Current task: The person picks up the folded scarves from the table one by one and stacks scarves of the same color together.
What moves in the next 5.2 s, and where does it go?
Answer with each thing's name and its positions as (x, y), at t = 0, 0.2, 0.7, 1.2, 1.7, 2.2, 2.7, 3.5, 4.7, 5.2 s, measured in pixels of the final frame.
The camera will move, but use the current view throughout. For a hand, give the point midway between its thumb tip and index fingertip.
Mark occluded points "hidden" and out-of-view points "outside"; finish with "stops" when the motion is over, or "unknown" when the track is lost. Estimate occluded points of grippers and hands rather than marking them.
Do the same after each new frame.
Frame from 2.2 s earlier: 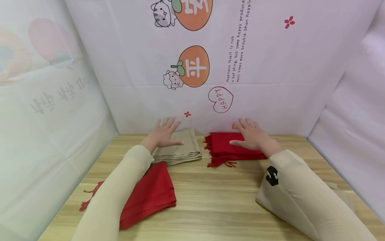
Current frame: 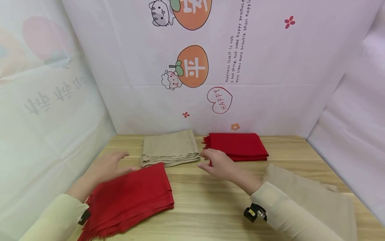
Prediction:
left hand: (135, 162) (124, 167) (107, 178) (102, 183) (100, 189) (100, 188) (104, 188) (111, 187) stops
right hand: (202, 162) (197, 165) (183, 176) (176, 183) (172, 185) (170, 187) (167, 189) (165, 187) stops

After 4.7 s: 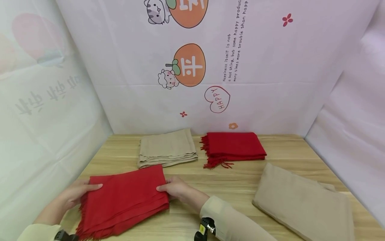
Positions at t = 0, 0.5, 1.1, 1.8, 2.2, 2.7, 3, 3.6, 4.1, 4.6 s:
red fringed folded scarf: (125, 200) (123, 200) (126, 195) (139, 189) (148, 188) (155, 188) (160, 188) (165, 190) (167, 192) (167, 195)
left hand: (108, 187) (107, 185) (109, 179) (122, 173) (131, 171) (138, 169) (143, 168) (149, 169) (150, 171) (151, 174)
right hand: (160, 189) (159, 187) (160, 184) (171, 179) (179, 180) (186, 182) (190, 183) (195, 188) (196, 193) (197, 196)

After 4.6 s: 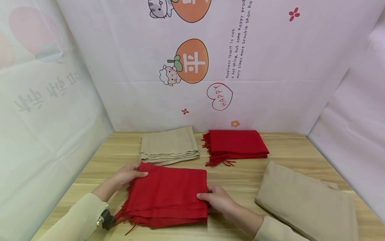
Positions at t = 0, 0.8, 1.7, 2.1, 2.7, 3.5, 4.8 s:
left hand: (152, 172) (151, 173) (147, 172) (145, 170) (149, 160) (192, 142) (215, 139)
right hand: (199, 195) (201, 198) (205, 200) (209, 199) (221, 185) (249, 152) (269, 139)

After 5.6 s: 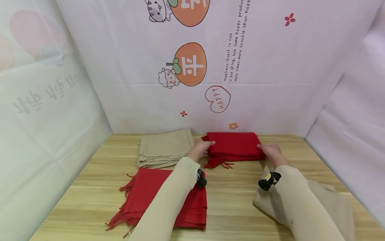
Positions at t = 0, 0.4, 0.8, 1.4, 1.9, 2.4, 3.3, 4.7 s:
right hand: (265, 147) (265, 148) (264, 148) (262, 147) (259, 147) (257, 147) (258, 141) (256, 135)

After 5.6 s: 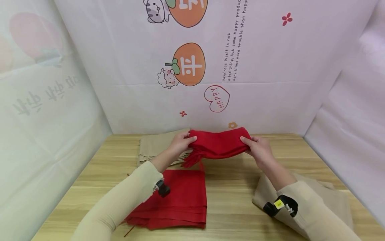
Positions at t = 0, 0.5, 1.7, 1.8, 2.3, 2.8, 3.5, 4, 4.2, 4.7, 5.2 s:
red fringed folded scarf: (219, 143) (209, 149) (182, 167) (179, 168) (171, 176) (169, 182) (168, 186) (168, 188) stops
left hand: (200, 137) (189, 142) (161, 160) (158, 161) (150, 169) (148, 175) (144, 182) (143, 186) (144, 190) (143, 195) (143, 197)
right hand: (245, 137) (236, 144) (208, 163) (206, 165) (197, 173) (195, 181) (197, 190) (199, 194) (200, 197) (199, 200) (200, 202)

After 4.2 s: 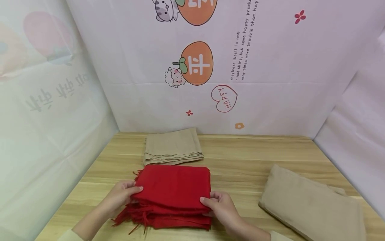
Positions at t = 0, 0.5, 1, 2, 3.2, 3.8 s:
left hand: (149, 189) (148, 194) (148, 195) (145, 194) (159, 168) (196, 169)
right hand: (205, 198) (205, 201) (205, 203) (207, 205) (227, 200) (256, 190)

